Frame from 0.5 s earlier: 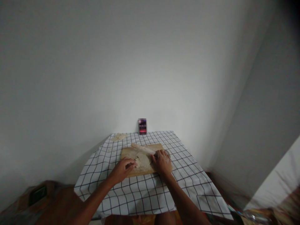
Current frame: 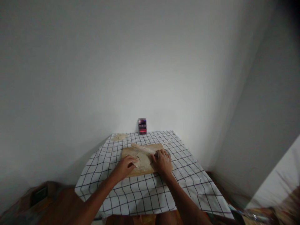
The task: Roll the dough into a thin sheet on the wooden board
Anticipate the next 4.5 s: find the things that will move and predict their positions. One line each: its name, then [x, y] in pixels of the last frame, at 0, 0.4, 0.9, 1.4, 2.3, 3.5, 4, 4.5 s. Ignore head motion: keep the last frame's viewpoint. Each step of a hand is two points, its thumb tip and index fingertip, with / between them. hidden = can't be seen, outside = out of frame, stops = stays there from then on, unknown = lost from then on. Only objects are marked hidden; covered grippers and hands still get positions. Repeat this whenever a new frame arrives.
wooden rolling pin: [146, 150] [146, 150] [146, 150] [140, 167] [144, 166] stops
left hand: [135, 166]/[138, 163] [132, 157]/[135, 156] [136, 166]/[139, 158] [138, 152]/[140, 147] [145, 150]/[147, 146] [145, 149]/[146, 147] unknown
right hand: [153, 155]/[156, 155] [153, 154]/[156, 155] [153, 154]/[156, 155] [146, 171]/[149, 175] [149, 179]/[148, 179] [150, 174]/[151, 178] unknown

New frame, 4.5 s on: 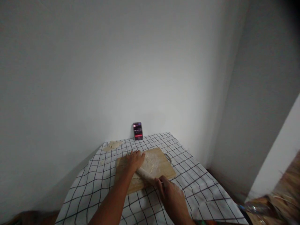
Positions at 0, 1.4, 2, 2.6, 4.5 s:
wooden rolling pin: [145, 175] [141, 172] [146, 165] [148, 154] [147, 162]
right hand: [157, 178]/[157, 186] [144, 182]/[144, 168] [149, 166]/[153, 156] [152, 148]/[154, 152] [150, 156]/[149, 156]

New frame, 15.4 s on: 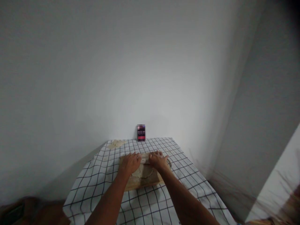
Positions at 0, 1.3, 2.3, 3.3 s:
left hand: [139, 156]/[139, 156] [142, 146]/[139, 146] [139, 156]/[139, 156] [145, 157]/[143, 155]
right hand: [152, 155]/[151, 156] [153, 145]/[154, 149] [154, 156]/[153, 154] [155, 156]/[154, 158]

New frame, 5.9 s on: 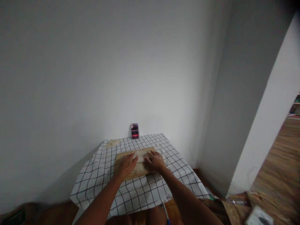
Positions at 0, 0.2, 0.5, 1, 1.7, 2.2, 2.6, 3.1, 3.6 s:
wooden rolling pin: [140, 164] [139, 159] [148, 141] stops
left hand: [137, 157]/[137, 154] [130, 152]/[131, 149] [138, 162]/[140, 160] [136, 154]/[137, 158] [122, 143]/[122, 144] [138, 154]/[139, 155] [139, 155]/[139, 155] [140, 154]/[140, 154] [142, 156]/[145, 159]
right hand: [146, 160]/[147, 155] [146, 161]/[148, 157] [152, 146]/[153, 151] [149, 146]/[149, 152] stops

